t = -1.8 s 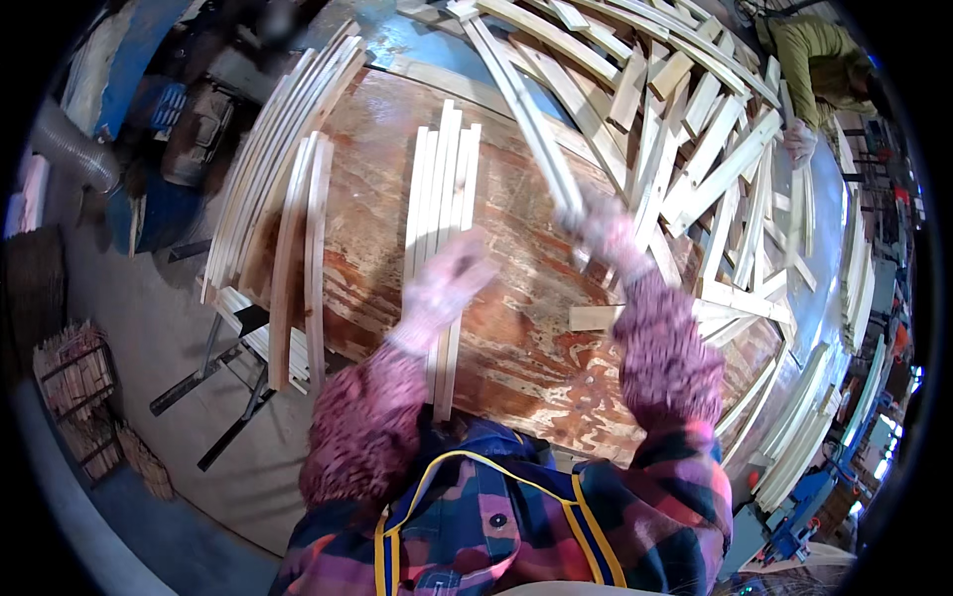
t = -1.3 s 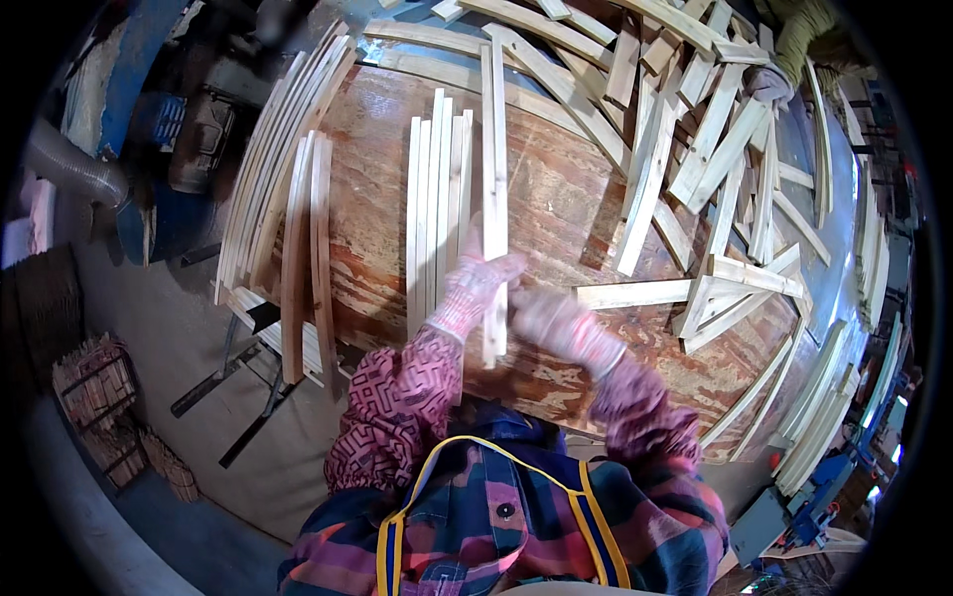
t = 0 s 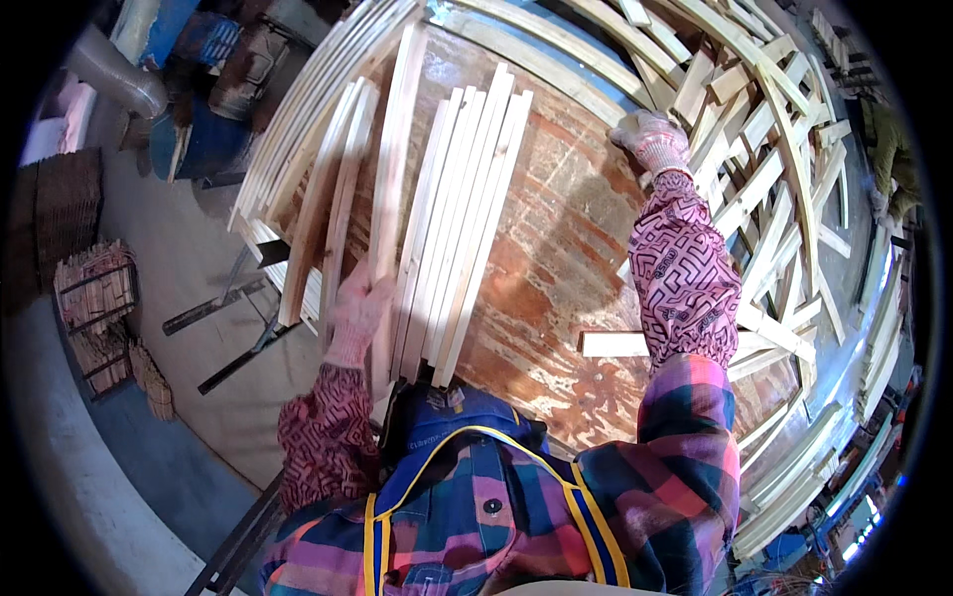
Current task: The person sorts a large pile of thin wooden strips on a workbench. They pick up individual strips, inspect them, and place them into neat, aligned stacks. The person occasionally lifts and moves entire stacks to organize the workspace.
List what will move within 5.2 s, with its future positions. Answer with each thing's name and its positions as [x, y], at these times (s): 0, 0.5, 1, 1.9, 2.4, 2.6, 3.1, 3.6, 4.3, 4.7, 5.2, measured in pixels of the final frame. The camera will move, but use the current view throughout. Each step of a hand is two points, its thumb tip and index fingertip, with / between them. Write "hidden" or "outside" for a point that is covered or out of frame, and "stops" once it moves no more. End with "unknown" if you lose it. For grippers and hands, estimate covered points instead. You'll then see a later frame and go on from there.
long pale wooden strip: [392, 201] [416, 197] [416, 197] [416, 197] hidden hidden hidden hidden hidden hidden hidden
flat pale wooden strip: [536, 60] [638, 91] [543, 156] [512, 196] hidden hidden hidden hidden hidden hidden hidden
wide pale wooden strip: [558, 39] [558, 39] [528, 23] [577, 169] [529, 185] [474, 181] [321, 195] [327, 173] [320, 129] [320, 129] hidden
short pale wooden strip: hidden hidden hidden hidden hidden [607, 79] [513, 307] [513, 307] [513, 307] [564, 253] [519, 235]
long pale wooden strip: hidden hidden hidden hidden hidden [735, 66] [639, 37] [591, 124] [554, 206] [523, 246] [541, 264]
left hand: [393, 278]/[388, 253] [453, 246]/[434, 208] [538, 254]/[534, 245] [566, 235]/[575, 232] [512, 259]/[527, 238] [458, 302]/[462, 282] [306, 307]/[298, 275] [314, 262]/[301, 227] [399, 211]/[425, 183] [526, 246]/[537, 234] [513, 345]/[508, 313]
right hand: [614, 132]/[639, 121] [642, 100]/[618, 106] [607, 88]/[614, 69] [670, 147]/[679, 138] [624, 64]/[656, 53] [597, 56]/[641, 40] [644, 169]/[649, 146] [595, 276]/[618, 263] [533, 280]/[565, 256] [536, 317]/[581, 296] [534, 271]/[538, 258]

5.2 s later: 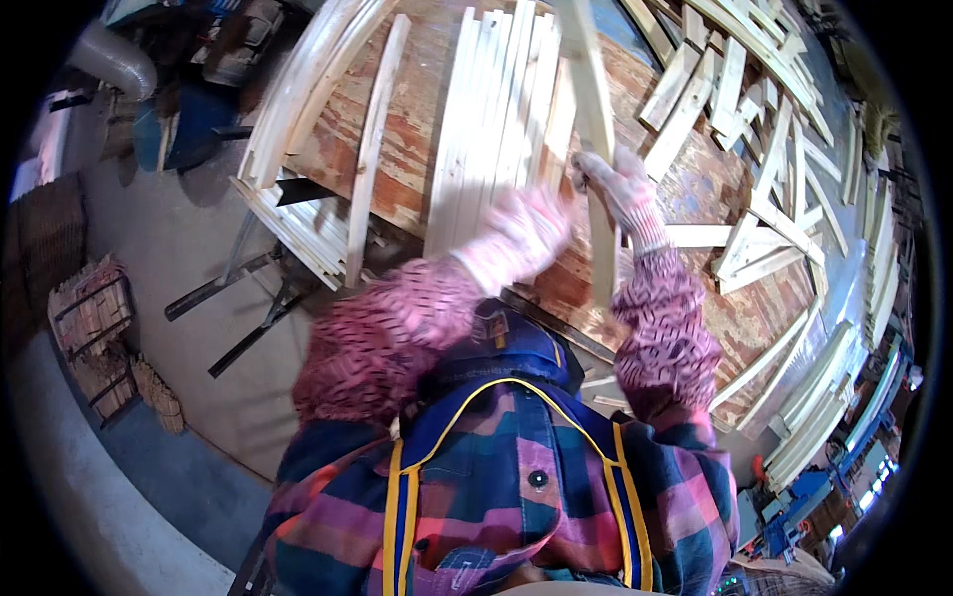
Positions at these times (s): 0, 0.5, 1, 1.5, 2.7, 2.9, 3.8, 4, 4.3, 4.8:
short pale wooden strip: [558, 127] [558, 127] [589, 161] [586, 157] [366, 119] stops
long pale wooden strip: [594, 134] [382, 101] [386, 129] [386, 129] hidden hidden hidden hidden hidden hidden
pale wooden strip: [679, 116] [679, 116] [679, 116] [684, 99] [531, 147] [531, 147] hidden hidden hidden hidden
pale wooden strip: hidden [669, 79] [669, 79] [669, 79] [669, 79] [681, 68] [572, 106] [570, 77] hidden hidden
long pale wooden strip: hidden hidden hidden hidden hidden hidden [676, 71] [664, 119] [595, 99] [557, 97]
knotted pale wooden strip: hidden hidden hidden hidden hidden hidden [721, 88] [721, 88] [703, 55] [660, 111]
left hand: [569, 231]/[555, 205] [385, 166]/[361, 136] [473, 183]/[456, 148] [568, 200]/[573, 211] [449, 162]/[421, 111] [462, 177]/[430, 132] [557, 220]/[546, 180] [600, 163]/[576, 123] [583, 198]/[576, 153] [627, 150]/[610, 140]
right hand: [579, 155]/[576, 150] [548, 173]/[576, 157] [579, 175]/[603, 151] [655, 153]/[654, 143] [550, 195]/[573, 174] [630, 92]/[669, 96] [667, 123]/[657, 115] [642, 180]/[633, 183] [693, 154]/[720, 139] [710, 114]/[735, 131]

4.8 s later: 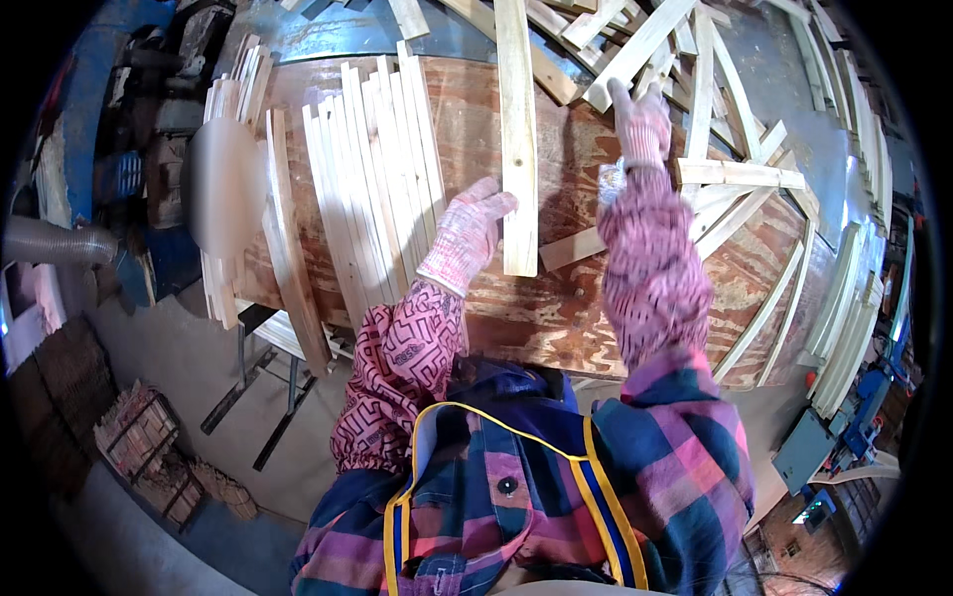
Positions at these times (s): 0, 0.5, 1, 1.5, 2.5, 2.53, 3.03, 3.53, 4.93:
knotted pale wooden strip: [517, 134] [465, 146] [321, 203] [329, 211] [332, 234] [332, 234] hidden hidden hidden
whitish wooden strip: [640, 52] [607, 148] [537, 203] [458, 201] [458, 201] [458, 201] hidden hidden hidden
flat pale wooden strip: [408, 18] [408, 18] [408, 18] outside [295, 189] [296, 203] [351, 192] hidden hidden
tan wooden strip: [539, 63] [539, 63] [539, 63] [539, 63] [497, 38] [496, 46] [515, 228] [523, 216] hidden
thick pale wooden strip: [740, 174] [740, 174] [740, 174] [740, 174] [740, 174] [740, 174] [740, 174] [739, 182] [332, 207]
left hand: [503, 188]/[494, 175] [485, 205]/[497, 191] [357, 302]/[331, 273] [370, 311]/[340, 292] [340, 286]/[322, 266] [340, 294]/[322, 274] [371, 262]/[351, 242] [477, 222]/[456, 175] [342, 295]/[335, 273]
right hand: [605, 87]/[646, 90] [614, 202]/[581, 183] [515, 306]/[527, 287] [410, 62]/[435, 33] [544, 97]/[557, 78] [547, 110]/[552, 102] [508, 300]/[527, 273] [701, 178]/[693, 183] [554, 270]/[561, 254]

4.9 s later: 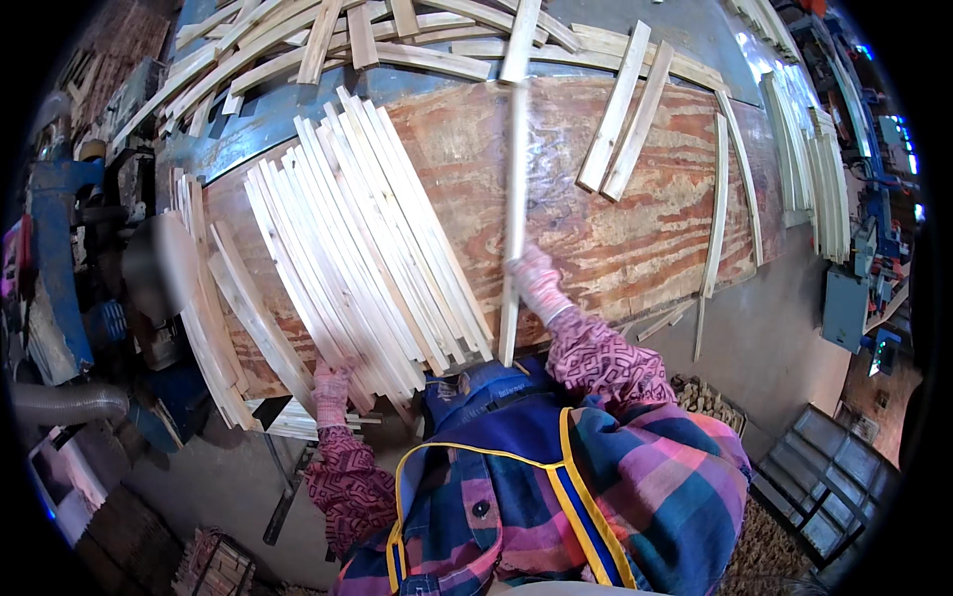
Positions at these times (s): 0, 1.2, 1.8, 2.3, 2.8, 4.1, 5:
row of aligned pale wooden strips: [365, 246] [365, 246] [365, 246] [365, 246] [365, 246] [407, 291] [414, 226]
flat whitish wooden strip: [514, 223] [416, 210] [416, 210] hidden hidden hidden hidden
wide long wooden strip: [521, 40] [531, 145] [502, 196] [295, 300] [196, 302] hidden hidden
whitish wooden strip: [614, 104] [622, 108] [651, 149] [447, 188] [456, 186] hidden hidden
beige wooden strip: [637, 122] [637, 122] [635, 150] [450, 187] [452, 192] hidden hidden
left hand: [332, 365]/[320, 349] [524, 224]/[525, 209] [485, 236]/[514, 239] [344, 375]/[339, 340] [235, 356]/[202, 337] [316, 290]/[311, 276] [299, 265]/[266, 245]
right hand: [496, 255]/[497, 239] [602, 141]/[626, 131] [617, 182]/[623, 175] [479, 280]/[504, 259] [478, 265]/[502, 231] [477, 216]/[469, 202] [536, 209]/[528, 183]

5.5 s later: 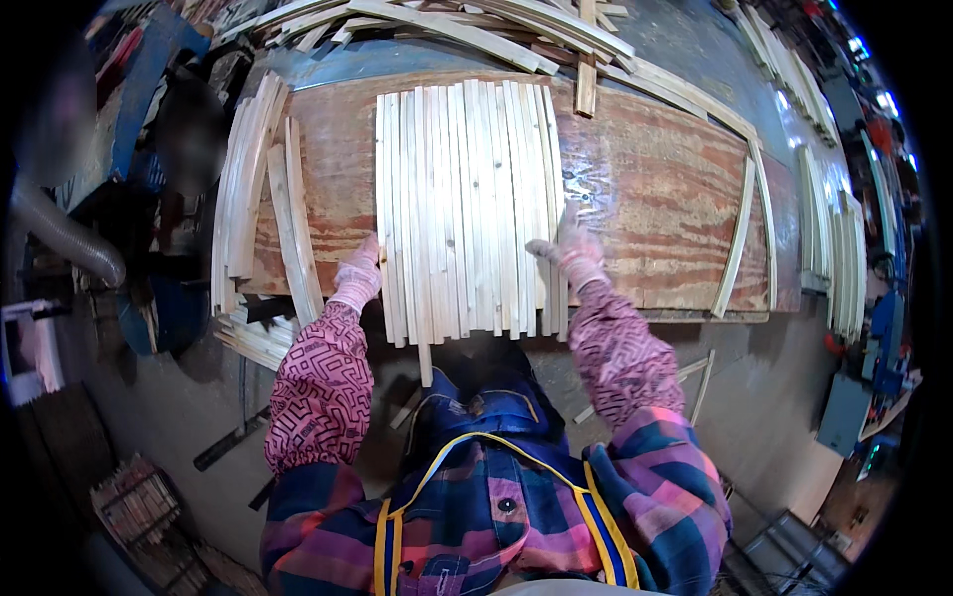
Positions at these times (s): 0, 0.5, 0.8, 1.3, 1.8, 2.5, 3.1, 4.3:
row of aligned pale wooden strips: [469, 209] [467, 202] [467, 202] [467, 202] [467, 202] [464, 220] [487, 226] [619, 209]
brown wooden strip: hidden [527, 174] [527, 173] [528, 171] [487, 142] [252, 220] hidden hidden
small bunch of pale strips: hidden [551, 186] [561, 190] [579, 201] [573, 200] [543, 224] hidden hidden
left hand: [373, 268]/[368, 237] [552, 273]/[522, 225] unknown
right hand: [542, 243]/[573, 213] [546, 243]/[575, 229] [549, 245]/[572, 234] [578, 253]/[607, 234] [568, 251]/[596, 232] [537, 256]/[545, 245] [547, 280]/[575, 255] [511, 282]/[513, 261]

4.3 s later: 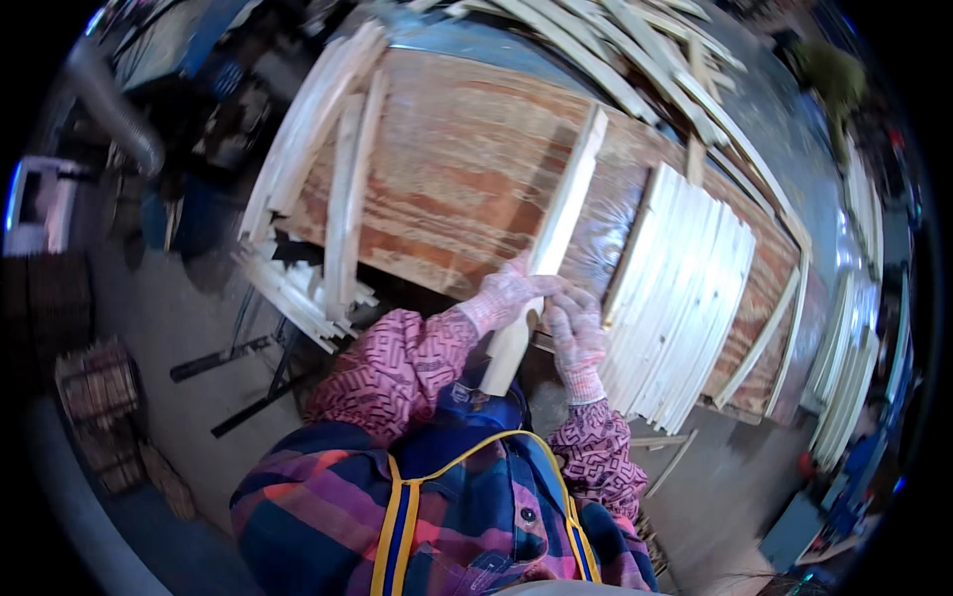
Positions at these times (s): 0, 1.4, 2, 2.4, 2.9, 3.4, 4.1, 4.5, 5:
long whitish wooden strip: [554, 238] [373, 151] stops
pale wooden strip: hidden [500, 76] [437, 126] [437, 126] [383, 101] [407, 133] stops
pale wooden strip: hidden hidden [571, 60] [505, 94] [420, 154] [465, 118] [467, 87] stops
long pale wooden strip: hidden hidden hidden hidden [658, 76] [658, 62] [506, 96] [476, 80] [476, 80]
flat pale wooden strip: hidden hidden hidden hidden hidden hidden [636, 75] [476, 143] [462, 130]
wide whitish wooden strip: hidden hidden hidden hidden hidden hidden hidden [530, 30] [548, 96]
left hand: [555, 289]/[543, 263] [457, 157]/[427, 127] [531, 146]/[508, 129] [489, 187]/[473, 159] [379, 193]/[356, 166] [462, 205]/[435, 180] [474, 211]/[463, 169] [483, 201]/[445, 161] [537, 135]/[520, 134]
right hand: [554, 313]/[562, 292] [526, 105]/[531, 112] [582, 113]/[590, 123] [629, 86]/[641, 71] [405, 205]/[435, 183] [631, 92]/[639, 94] [597, 115]/[623, 117] [490, 213]/[491, 202] [552, 92]/[557, 104]

